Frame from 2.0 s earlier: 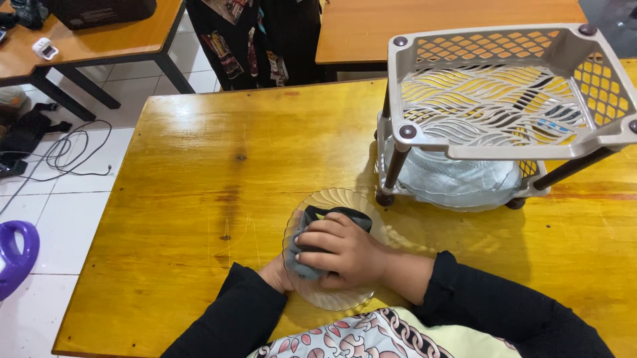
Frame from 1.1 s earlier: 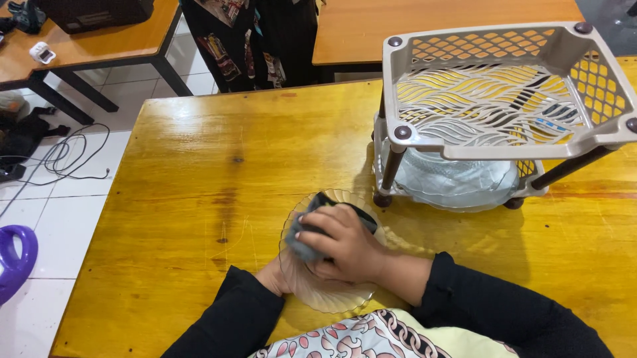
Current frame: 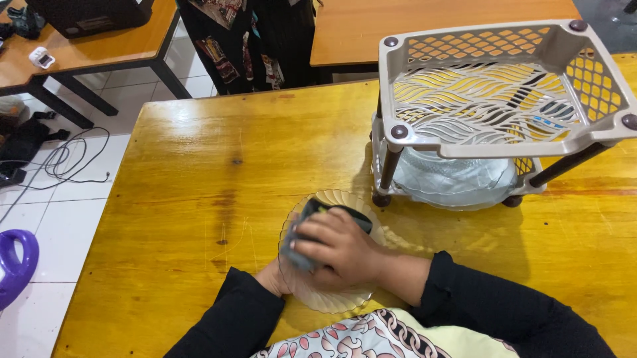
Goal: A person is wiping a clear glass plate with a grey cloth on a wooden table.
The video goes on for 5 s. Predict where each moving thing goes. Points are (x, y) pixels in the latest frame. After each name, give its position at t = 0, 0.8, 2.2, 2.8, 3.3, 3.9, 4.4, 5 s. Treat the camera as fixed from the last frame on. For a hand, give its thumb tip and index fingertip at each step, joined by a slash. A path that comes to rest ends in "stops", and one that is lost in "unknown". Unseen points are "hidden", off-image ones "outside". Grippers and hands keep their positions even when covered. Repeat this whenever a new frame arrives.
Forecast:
grey cloth: (321, 233) (324, 224) (318, 236) (316, 241) (317, 231) (315, 235) (311, 240) (315, 232)
left hand: (316, 257)/(336, 242) (320, 271)/(332, 246) (325, 280)/(341, 255) (316, 265)/(334, 244) (309, 248)/(334, 240) (317, 255)/(337, 241) (312, 243)/(332, 234) (328, 267)/(343, 245)
right hand: (311, 273)/(295, 247) (309, 266)/(299, 243) (311, 277)/(294, 255) (309, 278)/(293, 262) (307, 269)/(291, 247) (310, 270)/(289, 250) (308, 272)/(286, 258) (305, 269)/(288, 248)

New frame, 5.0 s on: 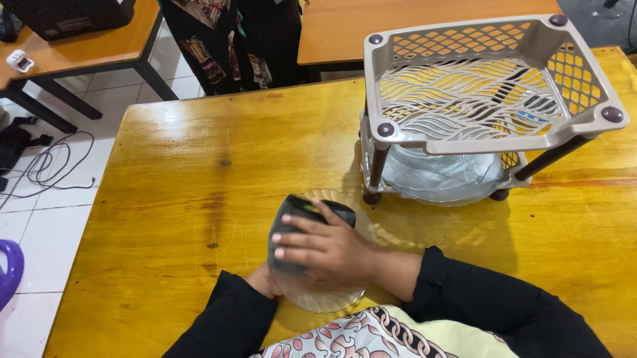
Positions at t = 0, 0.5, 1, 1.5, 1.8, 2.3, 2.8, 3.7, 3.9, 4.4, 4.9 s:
left hand: (321, 268)/(336, 245) (310, 251)/(326, 240) (317, 262)/(332, 240) (316, 264)/(329, 242) (323, 273)/(334, 249) (306, 243)/(329, 238) (300, 243)/(323, 240) (307, 260)/(324, 243) (317, 269)/(332, 246) (310, 271)/(326, 250) (307, 262)/(328, 244)
right hand: (298, 271)/(280, 251) (298, 271)/(276, 260) (297, 263)/(279, 237) (300, 264)/(280, 246) (300, 259)/(281, 237) (299, 268)/(280, 250) (298, 275)/(279, 264) (302, 273)/(289, 256) (304, 265)/(291, 242) (305, 282)/(287, 257) (302, 285)/(287, 261)

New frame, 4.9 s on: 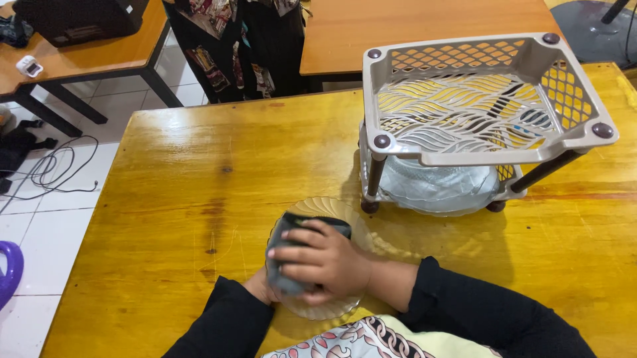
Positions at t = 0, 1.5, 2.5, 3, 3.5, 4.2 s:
grey cloth: (305, 251) (314, 235) (315, 231) (314, 234) (309, 245) (313, 229)
left hand: (305, 268)/(327, 250) (329, 295)/(340, 259) (321, 282)/(334, 255) (320, 282)/(334, 260) (312, 273)/(328, 254) (331, 293)/(342, 254)
right hand: (299, 291)/(285, 266) (302, 269)/(283, 248) (301, 266)/(283, 242) (301, 270)/(284, 250) (301, 281)/(282, 262) (302, 267)/(285, 239)

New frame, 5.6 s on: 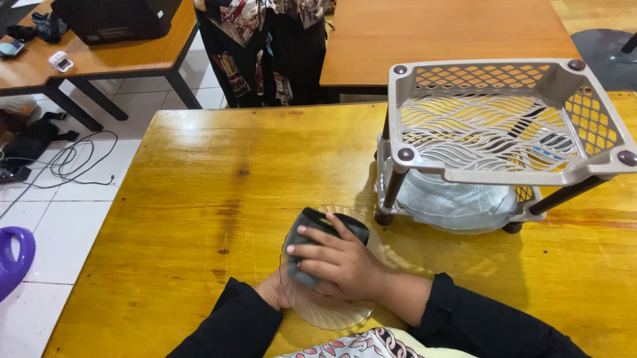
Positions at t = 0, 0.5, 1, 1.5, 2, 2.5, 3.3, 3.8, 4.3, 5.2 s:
left hand: (333, 303)/(347, 268) (326, 291)/(341, 267) (326, 280)/(343, 258) (334, 298)/(348, 268) (319, 278)/(336, 262) (331, 295)/(344, 268) (329, 292)/(343, 268) (332, 296)/(345, 266) (340, 312)/(354, 267) (327, 290)/(344, 267)

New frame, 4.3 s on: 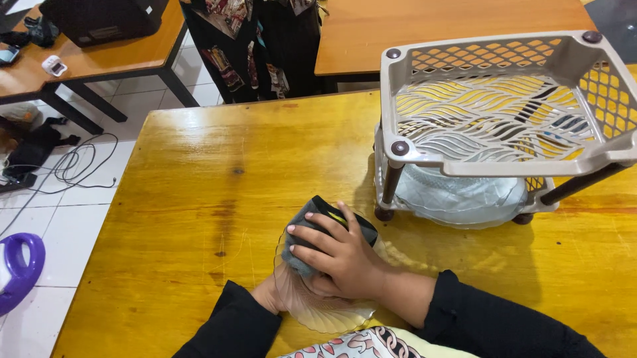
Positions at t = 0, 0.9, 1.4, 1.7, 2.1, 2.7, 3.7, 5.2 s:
grey cloth: (324, 237) (318, 240) (318, 239) (315, 247) (316, 238) (315, 242) (316, 238) (323, 231)
left hand: (340, 310)/(354, 263) (327, 286)/(344, 263) (329, 291)/(346, 265) (313, 267)/(340, 254) (317, 266)/(340, 249) (313, 256)/(339, 251) (325, 279)/(343, 258) (331, 296)/(343, 257)
right hand: (307, 277)/(295, 251) (306, 288)/(290, 261) (305, 285)/(289, 259) (308, 292)/(290, 269) (304, 282)/(289, 257) (305, 285)/(288, 260) (310, 286)/(285, 260) (309, 274)/(300, 251)

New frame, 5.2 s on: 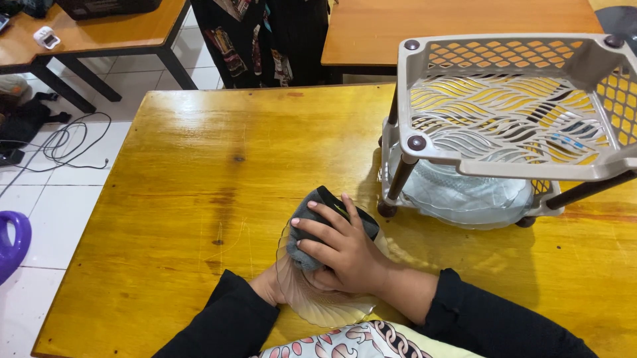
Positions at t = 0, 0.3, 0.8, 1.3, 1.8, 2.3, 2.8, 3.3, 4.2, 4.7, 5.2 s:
clear glass plate: (330, 263) (331, 263) (332, 260) (332, 261) (331, 261) (331, 261) (330, 260) (330, 262) (307, 245) (298, 247) (321, 251)
grey cloth: (328, 228) (329, 226) (321, 239) (317, 248) (318, 246) (322, 235) (327, 226) (327, 227) (306, 258) (327, 227) (308, 272)
left hand: (333, 293)/(346, 254) (333, 296)/(346, 254) (320, 277)/(337, 255) (324, 288)/(345, 267) (324, 287)/(345, 265) (327, 286)/(344, 262) (335, 292)/(351, 261) (330, 283)/(346, 254) (254, 213)/(315, 213) (246, 250)/(288, 222) (272, 261)/(304, 217)
right hand: (312, 271)/(304, 246) (310, 269)/(304, 243) (311, 281)/(299, 259) (312, 292)/(298, 269) (311, 290)/(298, 266) (310, 277)/(301, 253) (309, 273)/(302, 245) (309, 270)/(302, 244) (301, 309)/(276, 284) (304, 273)/(294, 227) (300, 338)/(268, 285)

